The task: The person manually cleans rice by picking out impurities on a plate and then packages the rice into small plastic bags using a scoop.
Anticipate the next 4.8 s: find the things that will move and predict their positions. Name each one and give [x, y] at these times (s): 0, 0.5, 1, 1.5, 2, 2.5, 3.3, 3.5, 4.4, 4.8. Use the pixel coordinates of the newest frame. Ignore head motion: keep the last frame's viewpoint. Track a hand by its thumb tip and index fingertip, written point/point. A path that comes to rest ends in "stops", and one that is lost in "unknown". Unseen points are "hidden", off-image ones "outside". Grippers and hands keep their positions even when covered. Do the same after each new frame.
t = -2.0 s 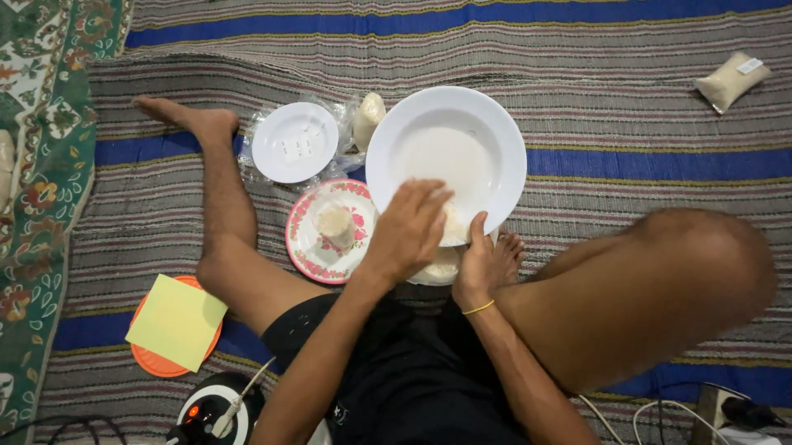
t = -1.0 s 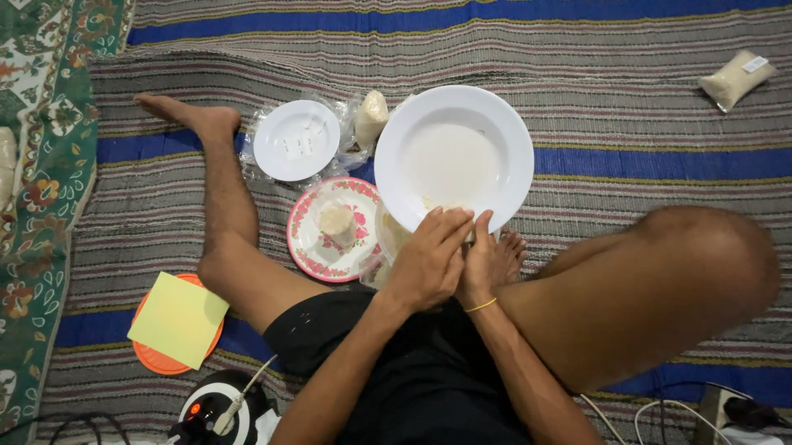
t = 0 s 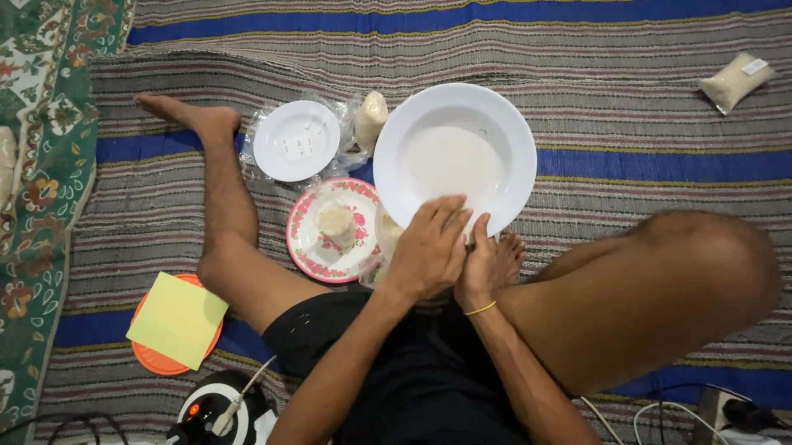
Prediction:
left hand: [463, 234]/[471, 207] [458, 234]/[466, 212] [470, 240]/[481, 215] [457, 255]/[453, 220] [469, 243]/[463, 216] [462, 255]/[456, 222] [468, 260]/[472, 219] [465, 265]/[474, 228] [456, 275]/[408, 230] [457, 261]/[431, 233]
right hand: [479, 213]/[504, 224] [482, 213]/[509, 223] [478, 215]/[505, 223] [482, 217]/[509, 224] [484, 214]/[513, 223] [478, 224]/[505, 224] [482, 228]/[506, 225] [481, 221]/[508, 219] [500, 212]/[519, 230] [501, 214]/[524, 238]

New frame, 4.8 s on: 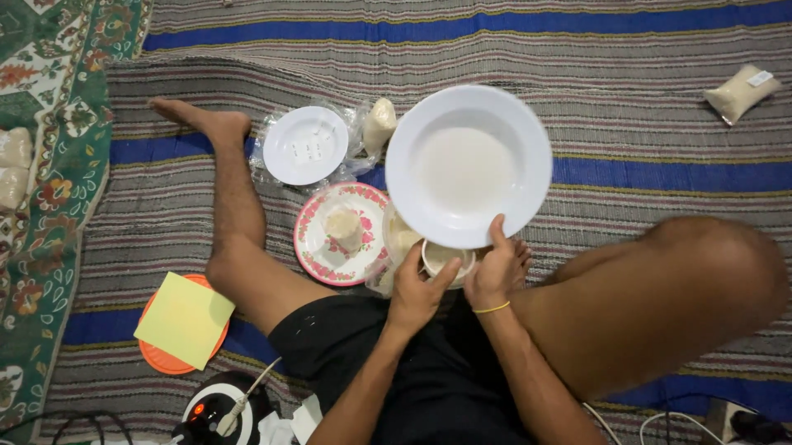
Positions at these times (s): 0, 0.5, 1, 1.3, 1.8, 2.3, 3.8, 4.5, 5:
large white plate: [468, 166] [473, 160] [506, 171] [450, 212] [438, 232] stops
clear plastic scoop cup: [448, 260] [441, 254] [403, 249] [350, 262] [317, 259] [305, 257] [307, 231] [310, 222] [313, 218]
left hand: [462, 265]/[436, 237] [471, 255]/[436, 236] [402, 248]/[404, 230] [332, 264]/[347, 237] [303, 270]/[307, 243] [308, 269]/[299, 253] [324, 228]/[303, 215] [335, 223]/[313, 208] [338, 226]/[312, 204]
right hand: [505, 219]/[527, 243] [511, 225]/[503, 222] [517, 226]/[511, 220] [462, 243]/[460, 239] [446, 276]/[447, 257] [445, 294]/[433, 294] [344, 220]/[345, 207] [353, 224]/[350, 223] [351, 224]/[350, 222]

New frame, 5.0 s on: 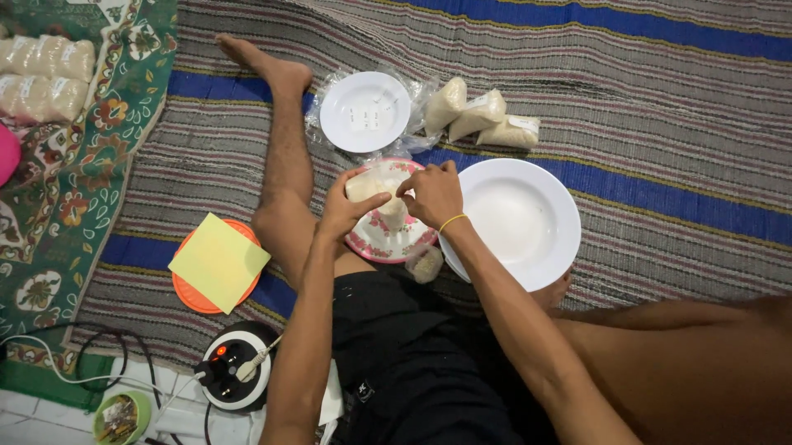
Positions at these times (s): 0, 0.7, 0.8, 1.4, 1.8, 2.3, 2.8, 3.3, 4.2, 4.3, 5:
clear plastic scoop cup: [369, 185] [375, 183] [376, 183] [381, 181] [383, 186] [339, 182] hidden hidden hidden hidden hidden
open clear plastic bag of rice: [392, 206] [393, 210] [393, 210] [393, 213] [394, 217] [392, 200] [390, 199] [393, 202] [439, 158] [469, 164] [523, 217]
left hand: [394, 199]/[369, 170] [393, 201]/[374, 171] [395, 200]/[375, 170] [402, 207]/[380, 163] [398, 214]/[384, 166] [344, 175]/[337, 173] [354, 190]/[348, 192] [388, 197]/[376, 203] [414, 145]/[408, 149] [443, 145]/[436, 144] [538, 192]/[499, 168]
right hand: [406, 199]/[404, 197] [406, 198]/[404, 198] [406, 198]/[405, 197] [406, 198]/[404, 197] [406, 199]/[405, 197] [409, 194]/[403, 186] [392, 188]/[398, 177] [400, 183]/[393, 176] [471, 144]/[460, 129] [504, 155]/[495, 140] [548, 197]/[556, 175]

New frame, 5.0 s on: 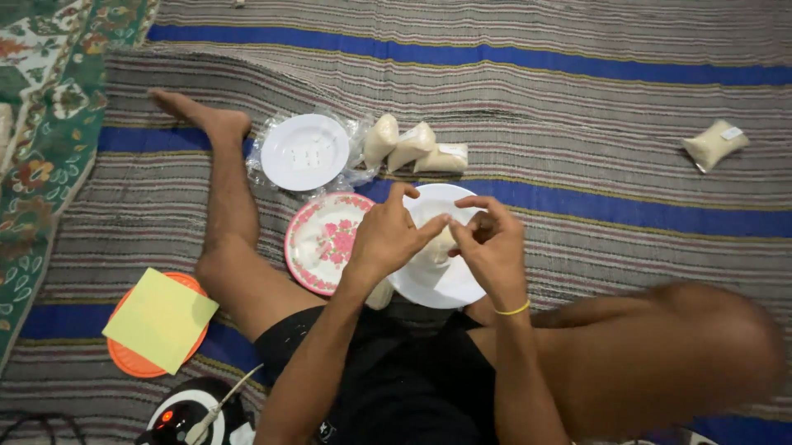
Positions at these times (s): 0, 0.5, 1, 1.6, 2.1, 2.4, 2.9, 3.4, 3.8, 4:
left hand: [444, 221]/[411, 203] [425, 222]/[425, 200] [418, 212]/[422, 196] [426, 216]/[428, 199] [425, 214]/[430, 199] [425, 214]/[432, 202] [433, 204]/[430, 195] [442, 239]/[436, 223] [441, 214]/[434, 222] [441, 217]/[432, 209]
right hand: [453, 225]/[456, 205] [462, 223]/[461, 208] [462, 212]/[462, 204] [472, 213]/[476, 204] [477, 211]/[478, 202] [478, 210]/[481, 198] [479, 202]/[489, 184] [450, 245]/[456, 221] [468, 206]/[463, 215] [477, 206]/[477, 197]

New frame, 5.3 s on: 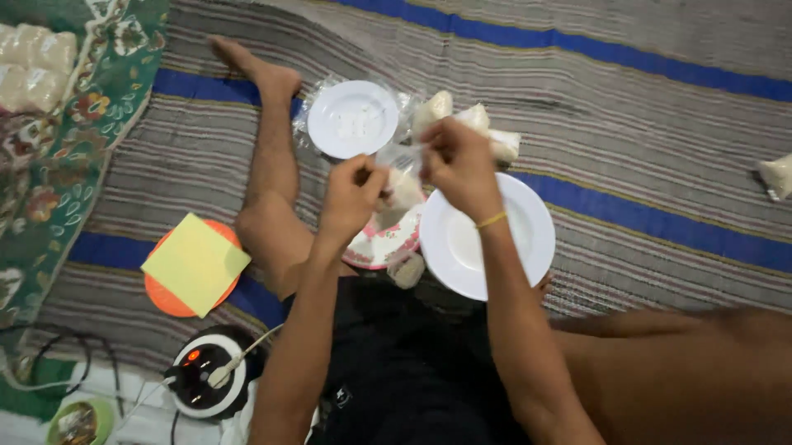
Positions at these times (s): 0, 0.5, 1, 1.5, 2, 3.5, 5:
large white plate: [486, 236] [486, 236] [486, 236] [486, 236] [486, 236] [566, 148] [623, 236]
clear plastic scoop cup: hidden hidden hidden hidden hidden [403, 231] [460, 229]
open clear plastic bag of rice: [400, 185] [378, 206] [375, 206] [377, 211] [385, 206] stops
left hand: [383, 173]/[381, 185] [370, 208]/[369, 215] [371, 204]/[362, 218] [366, 205]/[366, 219] [339, 188]/[337, 195] [386, 217]/[399, 201] [508, 258]/[481, 233]
right hand: [431, 153]/[425, 140] [391, 180]/[388, 177] [389, 184]/[390, 173] [390, 198]/[394, 177] [401, 173]/[413, 164] [594, 187]/[606, 185] [618, 281]/[612, 270]

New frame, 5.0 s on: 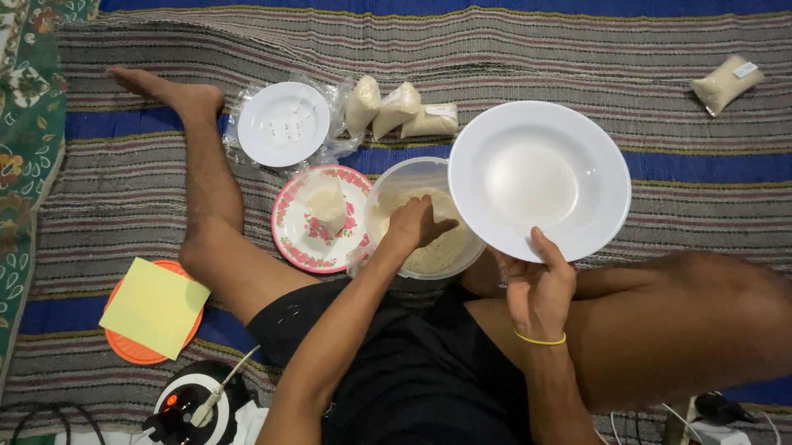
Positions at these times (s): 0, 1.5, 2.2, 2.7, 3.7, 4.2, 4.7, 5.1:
large white plate: [540, 182] [568, 187] [468, 209] [512, 181] [556, 190] [505, 189] [502, 191] [492, 198]
clear plastic scoop cup: [402, 205] [422, 200] [449, 177] [371, 153] [417, 213] [416, 163] [382, 159] [380, 227]
left hand: [453, 224]/[426, 205] [422, 204]/[405, 191] [454, 197]/[443, 154] [363, 162]/[341, 138] [429, 217]/[414, 196] [423, 176]/[397, 149] [391, 181]/[350, 147] [400, 214]/[386, 200]
right hand: [540, 229]/[537, 217] [554, 226]/[558, 217] [523, 232]/[494, 236] [545, 226]/[528, 215] [559, 234]/[550, 222] [535, 232]/[523, 219] [539, 232]/[523, 221] [548, 235]/[527, 220]

